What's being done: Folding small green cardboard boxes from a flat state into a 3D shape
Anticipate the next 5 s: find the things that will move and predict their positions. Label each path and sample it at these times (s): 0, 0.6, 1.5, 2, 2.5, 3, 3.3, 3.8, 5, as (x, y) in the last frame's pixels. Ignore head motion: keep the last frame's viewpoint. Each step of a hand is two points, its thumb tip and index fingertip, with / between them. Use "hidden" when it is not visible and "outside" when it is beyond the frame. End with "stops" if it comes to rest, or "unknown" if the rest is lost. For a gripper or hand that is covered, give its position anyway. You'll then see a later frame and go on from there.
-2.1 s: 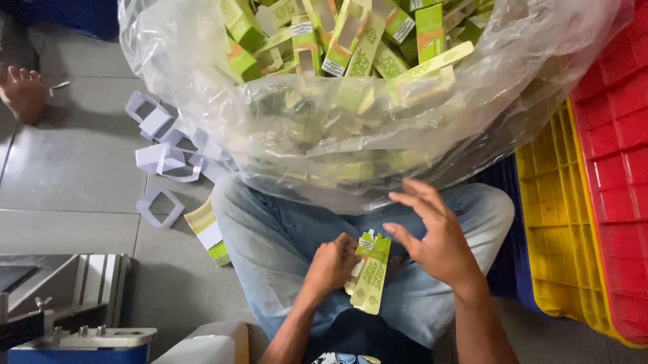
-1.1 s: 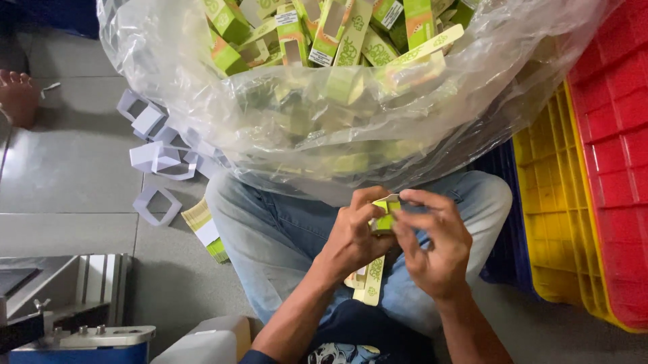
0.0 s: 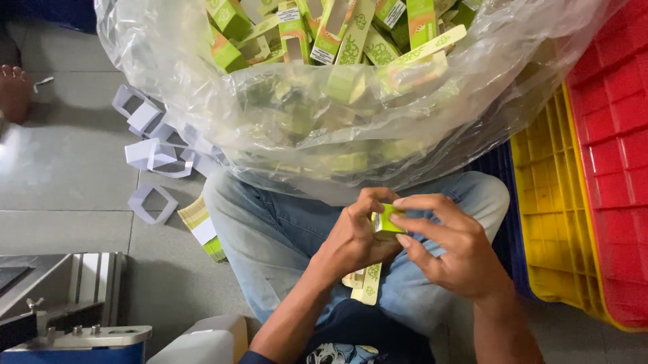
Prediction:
green cardboard box: (389, 221) (250, 14) (250, 14) (250, 14) (250, 14) (250, 14) (250, 14) (250, 14) hidden
green cardboard box: hidden (366, 260) (373, 222) (391, 222) (392, 222) (388, 224) (391, 221) hidden hidden
green cardboard box: hidden hidden hidden hidden hidden hidden hidden (370, 264) (390, 212)
left hand: (402, 227)/(380, 210) (357, 261)/(347, 244) (380, 239)/(363, 200) (394, 224)/(389, 201) (396, 229)/(386, 217) (400, 230)/(386, 215) (400, 235)/(380, 209) (365, 256)/(349, 239) (404, 223)/(380, 209)
right hand: (399, 233)/(393, 220) (390, 191)/(391, 152) (384, 219)/(385, 209) (394, 218)/(411, 202) (397, 223)/(409, 217) (400, 218)/(396, 218) (394, 235)/(396, 213) (404, 202)/(410, 157) (399, 210)/(411, 205)

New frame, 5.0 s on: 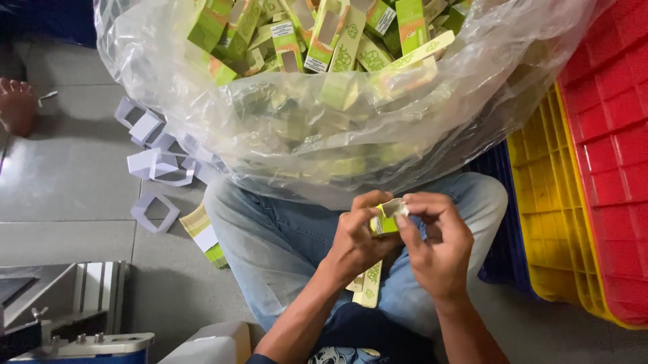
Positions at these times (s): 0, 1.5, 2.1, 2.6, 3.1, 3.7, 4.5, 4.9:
green cardboard box: (388, 217) (506, 182) hidden hidden hidden hidden hidden hidden
green cardboard box: hidden (367, 272) (367, 273) (365, 226) (378, 222) (384, 228) (429, 183) hidden
left hand: (402, 228)/(378, 214) (383, 245)/(350, 213) (357, 267)/(344, 260) (378, 238)/(360, 208) (389, 233)/(369, 219) (391, 238)/(378, 218) (377, 239)/(343, 210) (362, 263)/(349, 252)
right hand: (396, 215)/(408, 210) (521, 230)/(561, 217) (378, 239)/(380, 213) (376, 230)/(373, 226) (385, 222)/(394, 219) (388, 220)/(390, 215) (437, 213)/(477, 200) (367, 189)/(378, 152)

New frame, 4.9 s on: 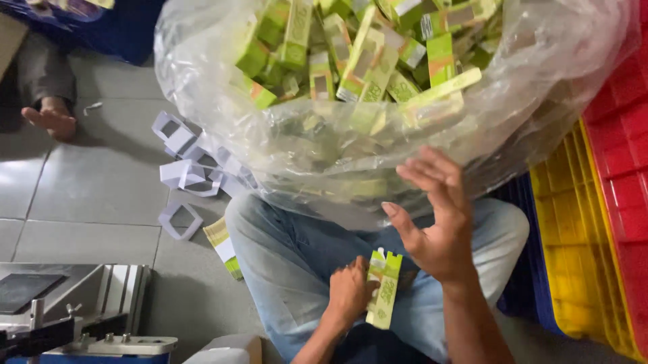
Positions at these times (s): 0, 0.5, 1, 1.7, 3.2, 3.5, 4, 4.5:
green cardboard box: (382, 286) (373, 273) (386, 241) (394, 247) (391, 241) (494, 168) (297, 84) (297, 84)
green cardboard box: hidden hidden hidden hidden hidden (379, 289) (379, 286) (377, 243)
left hand: (375, 285)/(363, 273) (364, 273)/(353, 264) (396, 265)/(375, 241) (407, 262)/(391, 239) (403, 260)/(390, 227) (385, 275)/(362, 251) (372, 281)/(358, 266) (392, 257)/(368, 229)
right hand: (387, 210)/(399, 175) (389, 261)/(395, 241) (398, 251)/(401, 247) (405, 255)/(404, 250) (393, 257)/(393, 239) (490, 213)/(529, 197) (397, 243)/(403, 219) (389, 243)/(389, 240)

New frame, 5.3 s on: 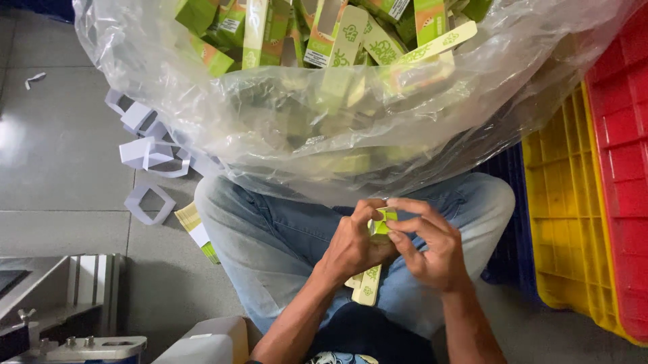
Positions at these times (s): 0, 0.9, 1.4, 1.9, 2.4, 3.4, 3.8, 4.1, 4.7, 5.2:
green cardboard box: (383, 222) (388, 228) (384, 220) (477, 52) (352, 56) stops
green cardboard box: hidden hidden hidden (371, 264) (367, 263) (382, 213) (388, 217) (392, 218) (391, 221) (379, 210)
left hand: (392, 233)/(380, 218) (400, 240)/(381, 214) (394, 240)/(375, 202) (371, 264)/(354, 238) (365, 255)/(355, 246) (399, 225)/(376, 207) (400, 228)/(384, 211) (403, 231)/(385, 210) (407, 230)/(386, 203) (393, 226)/(368, 192)
right hand: (389, 231)/(388, 228) (397, 220)/(392, 218) (395, 238)/(390, 216) (512, 175)/(531, 147) (384, 244)/(383, 221) (391, 213)/(396, 209) (393, 223)/(403, 216) (397, 213)/(398, 201) (403, 215)/(398, 207) (385, 229)/(389, 193)

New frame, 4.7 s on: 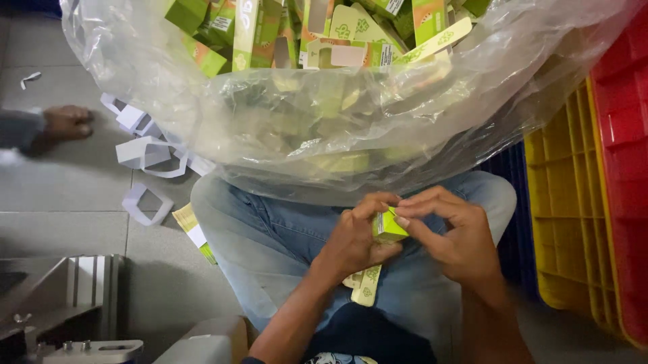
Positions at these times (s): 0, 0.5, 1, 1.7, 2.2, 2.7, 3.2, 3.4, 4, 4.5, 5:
green cardboard box: (390, 226) (377, 214) (404, 197) outside stops
green cardboard box: hidden hidden (361, 266) (368, 264) (375, 229) (381, 222) (382, 238) (377, 233) (380, 236) (376, 233) (379, 22)
green cardboard box: hidden hidden hidden hidden hidden hidden hidden hidden hidden (363, 291) (366, 265)
left hand: (407, 235)/(385, 208) (392, 230)/(366, 196) (378, 237)/(342, 198) (364, 256)/(361, 245) (386, 239)/(376, 211) (396, 238)/(363, 214) (394, 246)/(378, 228) (399, 243)/(373, 223) (398, 248)/(380, 226) (394, 250)/(362, 211) (359, 256)/(345, 244)
right hand: (402, 221)/(397, 213) (384, 234)/(388, 197) (417, 209)/(434, 186) (385, 242)/(386, 217) (386, 243)/(384, 228) (394, 229)/(404, 216) (395, 239)/(404, 227) (397, 244)/(398, 230) (397, 239)/(393, 225) (403, 248)/(406, 226) (396, 222)/(401, 189)

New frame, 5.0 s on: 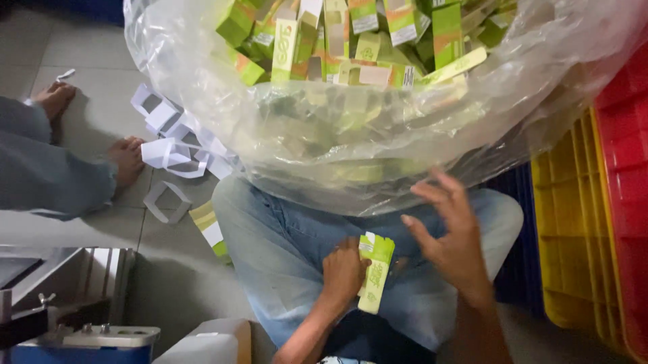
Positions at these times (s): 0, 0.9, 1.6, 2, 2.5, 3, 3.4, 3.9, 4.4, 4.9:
green cardboard box: (374, 271) (401, 252) (419, 268) (420, 271) (418, 275) (458, 20) stops
green cardboard box: hidden hidden hidden hidden (377, 313) (374, 273) (371, 272) (383, 257) (409, 233) (417, 240)
left hand: (367, 262)/(354, 249) (410, 250)/(402, 231) (426, 264)/(406, 245) (422, 266)/(405, 245) (412, 270)/(396, 235) (367, 260)/(356, 247) (363, 260)/(353, 250) (397, 276)/(370, 228) (419, 230)/(411, 210) (417, 248)/(399, 221)
right hand: (407, 225)/(413, 193) (399, 249)/(416, 223) (421, 256)/(433, 243) (418, 255)/(420, 247) (414, 280)/(418, 239) (438, 194)/(470, 140) (399, 249)/(408, 223) (399, 256)/(401, 244) (414, 227)/(430, 214) (426, 246)/(444, 235)

